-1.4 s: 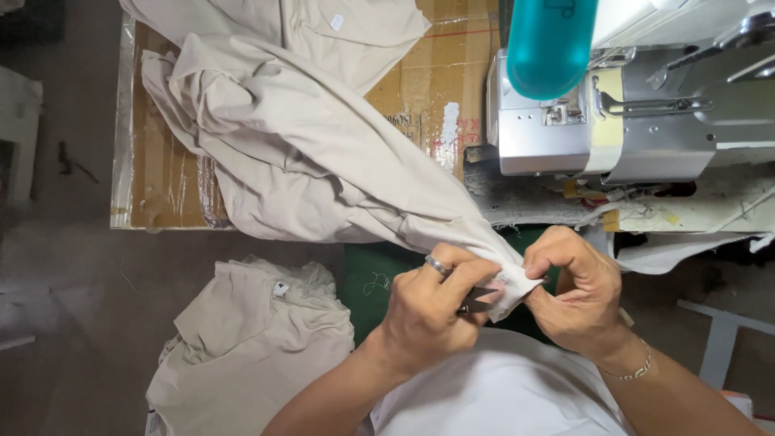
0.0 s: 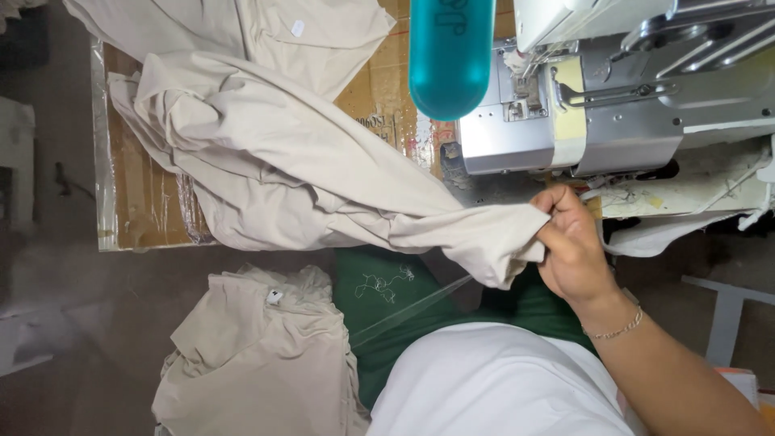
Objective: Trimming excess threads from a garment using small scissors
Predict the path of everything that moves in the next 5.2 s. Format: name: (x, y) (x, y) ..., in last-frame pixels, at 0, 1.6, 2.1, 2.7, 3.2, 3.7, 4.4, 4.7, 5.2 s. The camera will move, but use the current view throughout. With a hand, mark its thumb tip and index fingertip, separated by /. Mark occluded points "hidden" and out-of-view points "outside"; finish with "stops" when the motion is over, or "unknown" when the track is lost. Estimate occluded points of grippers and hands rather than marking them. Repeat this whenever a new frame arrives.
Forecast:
beige garment: (309, 170) (310, 168) (310, 167) (308, 171) (310, 169) (305, 170) (302, 174) (297, 185) (297, 184)
red-handled thread snips: hidden hidden hidden hidden hidden hidden hidden (372, 279) (377, 255)
long white thread: (409, 308) hidden hidden (374, 296) (425, 311) (377, 299) (310, 281) stops
right hand: (529, 216)/(544, 211) (521, 192)/(512, 193) (512, 195)/(495, 193) (509, 244)/(504, 224) (523, 227)/(512, 221) (514, 225)/(507, 227) (493, 237)/(495, 205) (472, 245)/(462, 247) (484, 255)/(471, 265)

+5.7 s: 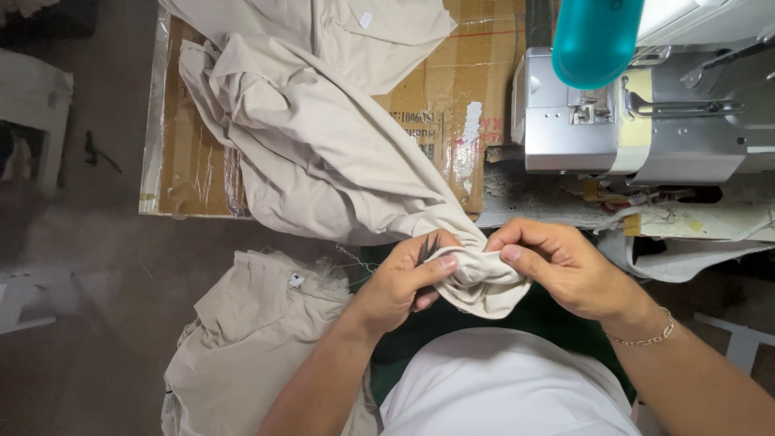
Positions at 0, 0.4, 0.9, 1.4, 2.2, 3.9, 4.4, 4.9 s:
red-handled thread snips: (426, 252) (417, 261) (459, 306) (461, 306) (465, 305) hidden hidden hidden
long white thread: (357, 260) (357, 260) (357, 260) (357, 260) (357, 260) outside (743, 373) (702, 355)
left hand: (457, 256)/(461, 266) (469, 288)/(415, 232) (480, 311)/(461, 289) (478, 313)/(461, 292) (480, 311)/(465, 292) (636, 253)/(618, 278) outside (553, 346)/(574, 334)
right hand: (505, 246)/(491, 261) (502, 267)/(503, 288) (500, 273)/(495, 294) (500, 276)/(494, 296) (498, 279)/(487, 295) (701, 380)/(666, 403) (586, 301)/(583, 321) unknown

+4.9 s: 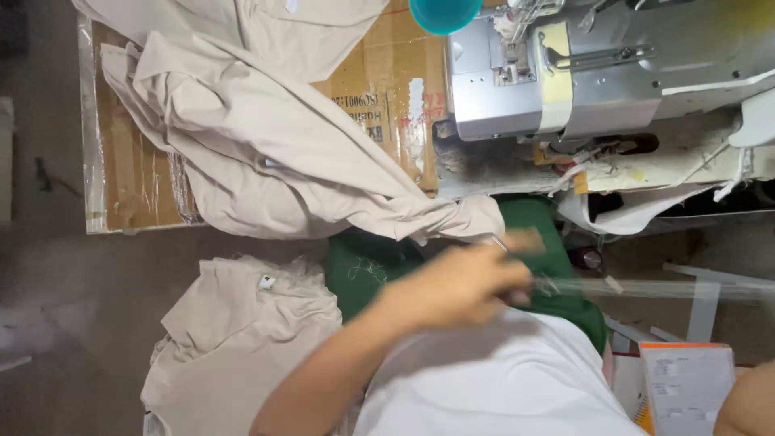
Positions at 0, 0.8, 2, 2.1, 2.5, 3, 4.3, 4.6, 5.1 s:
beige garment: (276, 154) (276, 154) (276, 154) (276, 154) (276, 154) (277, 152) (297, 140) (312, 144) (291, 140)
red-handled thread snips: hidden hidden (462, 216) (479, 219) (728, 18) (760, 0) stops
left hand: (504, 302)/(522, 287) (437, 183)/(437, 177) (483, 193)/(517, 157) (504, 198)/(540, 153) (446, 214)/(443, 211) (399, 247)/(387, 227) (489, 219)/(437, 189) (379, 220)/(386, 194) (379, 55)/(398, 47)

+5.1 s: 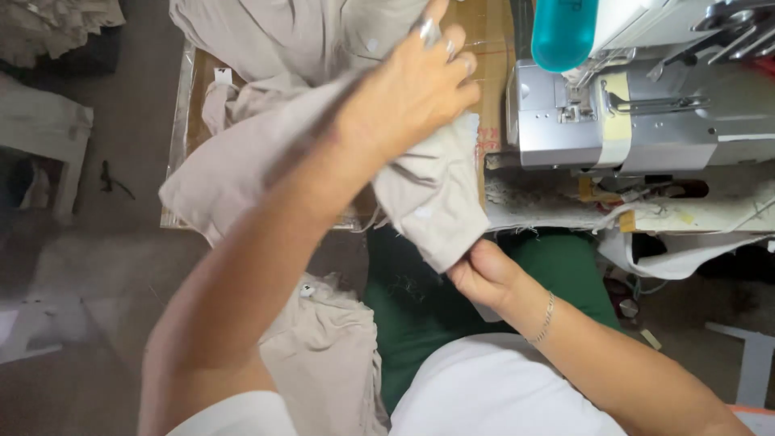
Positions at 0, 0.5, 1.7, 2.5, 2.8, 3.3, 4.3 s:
beige garment: (351, 163) (367, 159) (392, 151) (363, 151) (370, 155) (372, 110) (388, 72)
left hand: (446, 98)/(464, 93) (475, 253)/(475, 228) (451, 243)/(454, 245) (478, 165)/(456, 182) (480, 160)/(453, 180) (521, 84)/(495, 97) (551, 45)/(531, 57)
right hand: (453, 240)/(436, 226) (479, 238)/(468, 232) (532, 250)/(522, 241) (528, 233)/(526, 241) (532, 237)/(525, 246) (603, 200)/(565, 174) (600, 132)/(586, 125)

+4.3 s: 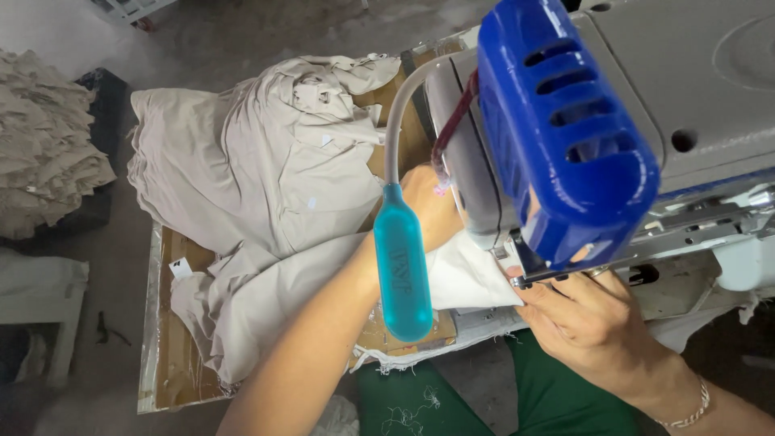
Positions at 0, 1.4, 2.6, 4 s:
beige garment: (309, 285) (307, 297) (318, 280) (317, 327)
left hand: (469, 184)/(454, 197) (474, 229)/(471, 207) (482, 202)/(464, 205) (454, 291)/(456, 259)
right hand: (524, 280)/(507, 279) (529, 294)/(521, 292) (528, 286)/(517, 283) (503, 298)/(498, 272)

